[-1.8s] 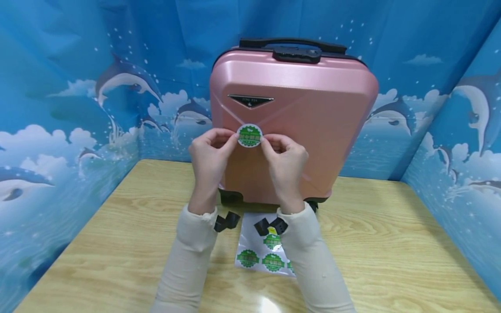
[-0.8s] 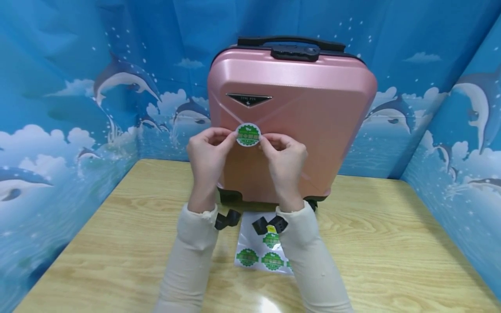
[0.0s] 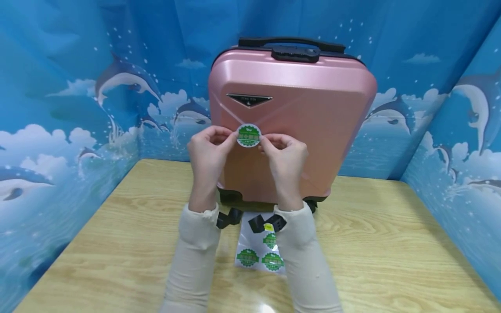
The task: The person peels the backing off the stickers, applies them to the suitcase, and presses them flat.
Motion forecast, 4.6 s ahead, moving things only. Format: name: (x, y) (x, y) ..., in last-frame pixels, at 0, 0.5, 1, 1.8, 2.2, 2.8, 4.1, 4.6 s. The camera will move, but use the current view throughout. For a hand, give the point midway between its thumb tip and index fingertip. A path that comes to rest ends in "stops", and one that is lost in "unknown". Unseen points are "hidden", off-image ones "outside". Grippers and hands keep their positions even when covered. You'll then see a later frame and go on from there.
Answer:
left hand: (235, 132) (235, 132) (235, 133) (235, 134) (236, 135) (245, 135) (255, 132) (262, 134)
right hand: (259, 136) (260, 136) (260, 136) (260, 136) (259, 136) (260, 135) (263, 136) (272, 150)

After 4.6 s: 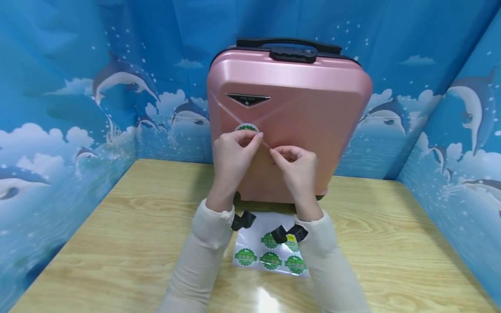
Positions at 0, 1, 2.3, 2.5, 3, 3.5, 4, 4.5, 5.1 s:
left hand: (260, 134) (250, 158) (246, 208) (247, 214) (245, 221) (243, 222) (244, 226) (245, 228) (240, 226)
right hand: (270, 150) (289, 195) (285, 216) (284, 218) (279, 229) (277, 233) (277, 236) stops

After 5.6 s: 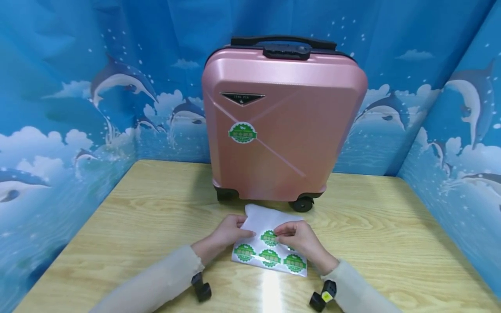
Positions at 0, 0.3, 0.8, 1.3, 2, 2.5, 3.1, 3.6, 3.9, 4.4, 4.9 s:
left hand: (253, 231) (251, 228) (249, 222) (253, 228) (257, 229) (260, 228) (261, 230) (262, 230) (262, 232) (260, 231) (258, 229)

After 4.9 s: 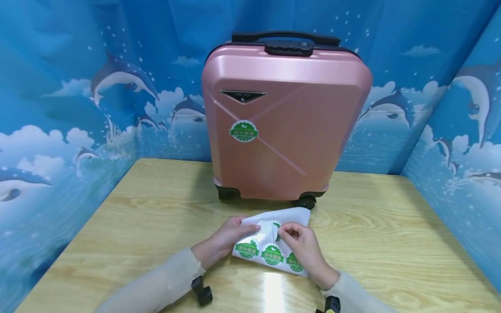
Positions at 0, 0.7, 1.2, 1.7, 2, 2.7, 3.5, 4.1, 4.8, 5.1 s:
round green sticker: (275, 231) (275, 231) (277, 231) (279, 230) (280, 229) (281, 228) (273, 219) (275, 218) (274, 214) (272, 215)
white sticker backing sheet: (272, 239) (269, 237) (268, 237) (266, 235) (264, 234) (256, 239) stops
left hand: (260, 229) (254, 227) (251, 227) (248, 224) (246, 222) (239, 217) (264, 217) (272, 219) (270, 217) (267, 216)
right hand: (277, 232) (281, 233) (283, 233) (286, 233) (288, 233) (290, 232) (283, 223) (276, 225) (271, 225) (271, 224)

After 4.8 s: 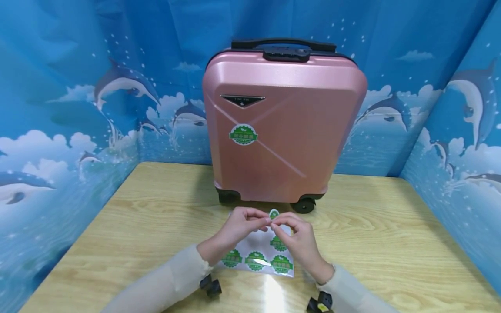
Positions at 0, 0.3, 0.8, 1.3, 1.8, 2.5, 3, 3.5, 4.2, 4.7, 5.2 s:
round green sticker: (273, 216) (271, 217) (265, 211) (261, 203) (260, 198) (256, 190) (253, 180) (250, 170) (245, 162) (243, 158) (241, 158)
left hand: (270, 219) (266, 218) (254, 211) (251, 204) (251, 197) (246, 189) (243, 179) (238, 171) (233, 162) (231, 159) (229, 157)
right hand: (270, 226) (271, 226) (277, 221) (273, 207) (271, 200) (267, 191) (264, 181) (261, 171) (257, 162) (254, 160) (251, 160)

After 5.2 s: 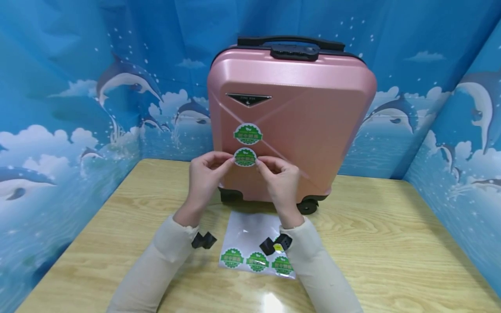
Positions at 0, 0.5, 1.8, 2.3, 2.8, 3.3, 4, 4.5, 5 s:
left hand: (233, 157) (233, 156) (234, 155) (233, 155) (232, 157) (235, 156) (247, 156) (251, 156) (253, 155)

